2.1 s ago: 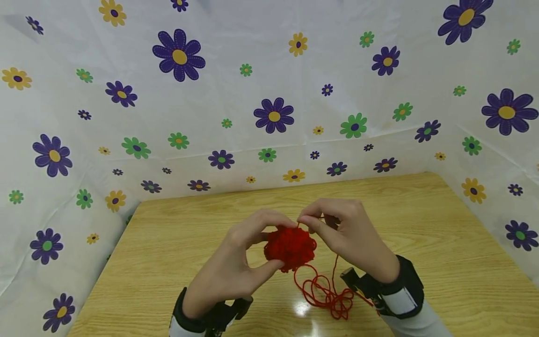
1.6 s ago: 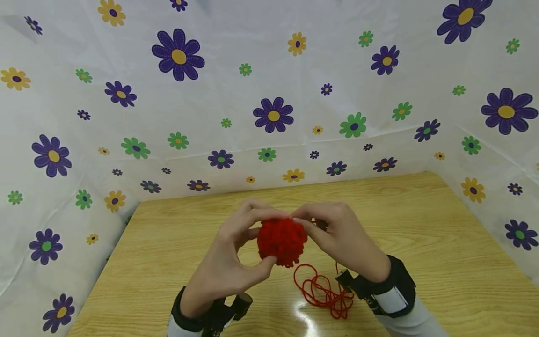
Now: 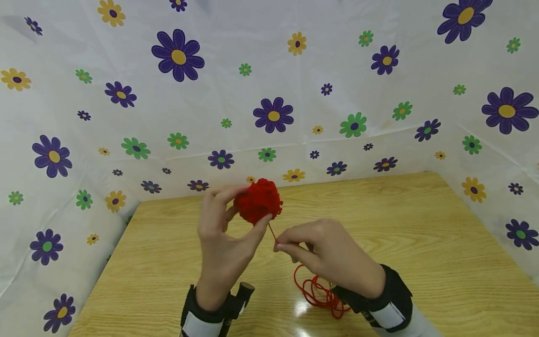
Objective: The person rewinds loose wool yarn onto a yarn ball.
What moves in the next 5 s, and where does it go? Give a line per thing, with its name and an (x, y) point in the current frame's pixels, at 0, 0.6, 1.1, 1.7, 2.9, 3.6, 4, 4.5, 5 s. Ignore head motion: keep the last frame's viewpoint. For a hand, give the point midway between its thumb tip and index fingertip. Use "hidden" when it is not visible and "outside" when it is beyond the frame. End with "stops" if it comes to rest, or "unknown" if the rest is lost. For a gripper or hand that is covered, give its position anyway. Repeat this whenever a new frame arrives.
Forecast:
red yarn ball: (259, 201) (274, 210) (282, 225) (290, 247) (282, 249) (282, 242) (277, 233) (267, 213) (270, 212)
left hand: (252, 200) (269, 208) (278, 221) (282, 238) (272, 241) (269, 236) (261, 225) (252, 212) (261, 212)
right hand: (270, 246) (278, 243) (289, 230) (293, 222) (285, 223) (284, 224) (282, 227) (272, 243) (277, 246)

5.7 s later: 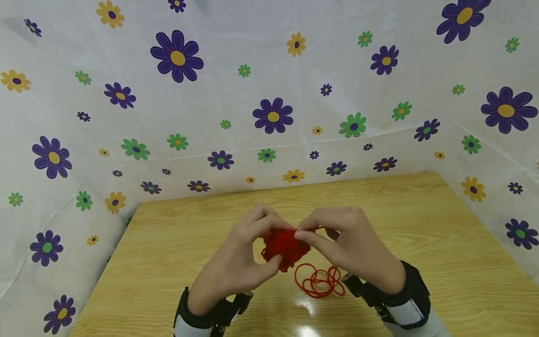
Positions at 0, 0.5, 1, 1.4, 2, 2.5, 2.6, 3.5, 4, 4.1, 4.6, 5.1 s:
red yarn ball: (286, 247) (288, 263) (286, 257) (279, 240) (273, 226) (270, 219) (269, 216) (268, 212) (277, 221) (277, 221) (280, 234) (289, 255)
left hand: (277, 239) (277, 249) (270, 242) (262, 227) (254, 215) (249, 211) (248, 210) (252, 213) (269, 218) (270, 219) (276, 231) (282, 249)
right hand: (286, 233) (289, 224) (288, 223) (286, 222) (281, 228) (274, 237) (271, 238) (272, 244) (278, 243) (280, 242) (288, 235) (295, 223)

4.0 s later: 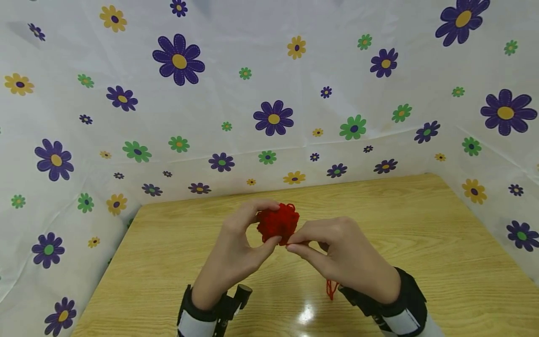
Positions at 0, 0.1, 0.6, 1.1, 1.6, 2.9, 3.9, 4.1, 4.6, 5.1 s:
red yarn ball: (278, 223) (278, 223) (281, 236) (290, 257) (293, 265) (276, 228) (267, 211) (268, 212) (276, 227) (285, 250)
left hand: (270, 220) (271, 220) (277, 232) (283, 250) (283, 258) (253, 222) (249, 212) (254, 212) (267, 225) (276, 245)
right hand: (279, 244) (281, 244) (289, 236) (296, 225) (296, 220) (280, 225) (271, 243) (272, 245) (283, 239) (300, 222)

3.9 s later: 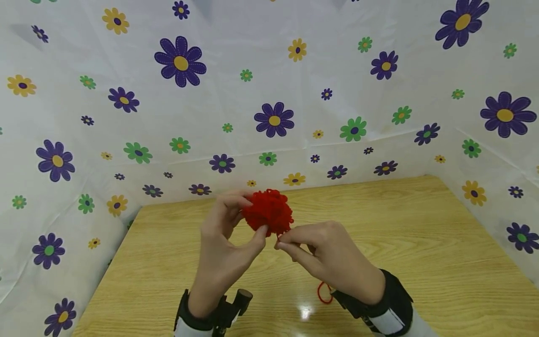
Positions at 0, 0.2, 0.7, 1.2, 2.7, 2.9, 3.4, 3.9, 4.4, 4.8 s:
red yarn ball: (268, 212) (269, 213) (277, 228) (286, 251) (270, 221) (268, 217) (270, 212) (275, 216) (282, 230) (285, 246)
left hand: (251, 213) (255, 213) (268, 226) (277, 246) (249, 220) (247, 218) (254, 217) (262, 221) (268, 231) (268, 241)
right hand: (272, 244) (273, 246) (285, 240) (301, 223) (280, 232) (276, 237) (271, 247) (272, 259) (295, 241) (301, 228)

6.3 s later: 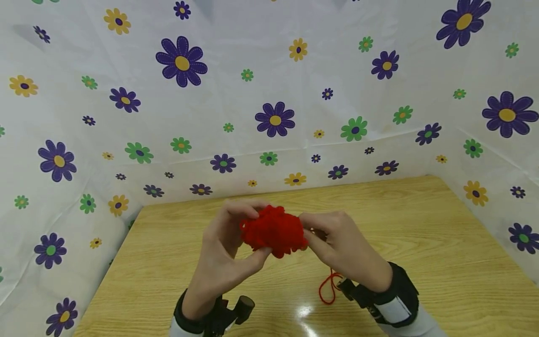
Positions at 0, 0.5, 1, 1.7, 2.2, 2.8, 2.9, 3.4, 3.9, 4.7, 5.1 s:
red yarn ball: (274, 231) (264, 218) (265, 213) (274, 211) (280, 220) (286, 244) (288, 249) (293, 272) (284, 248) (273, 217) (271, 210)
left hand: (257, 226) (246, 215) (249, 216) (258, 216) (265, 223) (273, 242) (274, 247) (274, 263) (262, 245) (253, 216) (255, 214)
right hand: (283, 228) (274, 236) (265, 252) (277, 256) (289, 245) (292, 237) (292, 237) (293, 234) (281, 231) (281, 239) (274, 240)

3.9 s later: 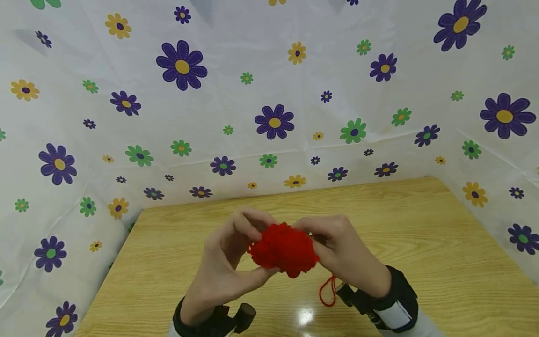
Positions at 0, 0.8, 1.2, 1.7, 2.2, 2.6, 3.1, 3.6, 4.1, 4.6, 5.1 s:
red yarn ball: (284, 249) (273, 219) (271, 212) (277, 226) (277, 233) (278, 238) (277, 231) (265, 216) (266, 221) (287, 244) (290, 247)
left hand: (262, 247) (253, 217) (255, 216) (268, 229) (273, 235) (275, 238) (270, 231) (251, 219) (250, 221) (268, 236) (273, 240)
right hand: (281, 233) (281, 240) (274, 241) (278, 242) (281, 241) (279, 243) (279, 243) (273, 247) (270, 246) (281, 233) (290, 225)

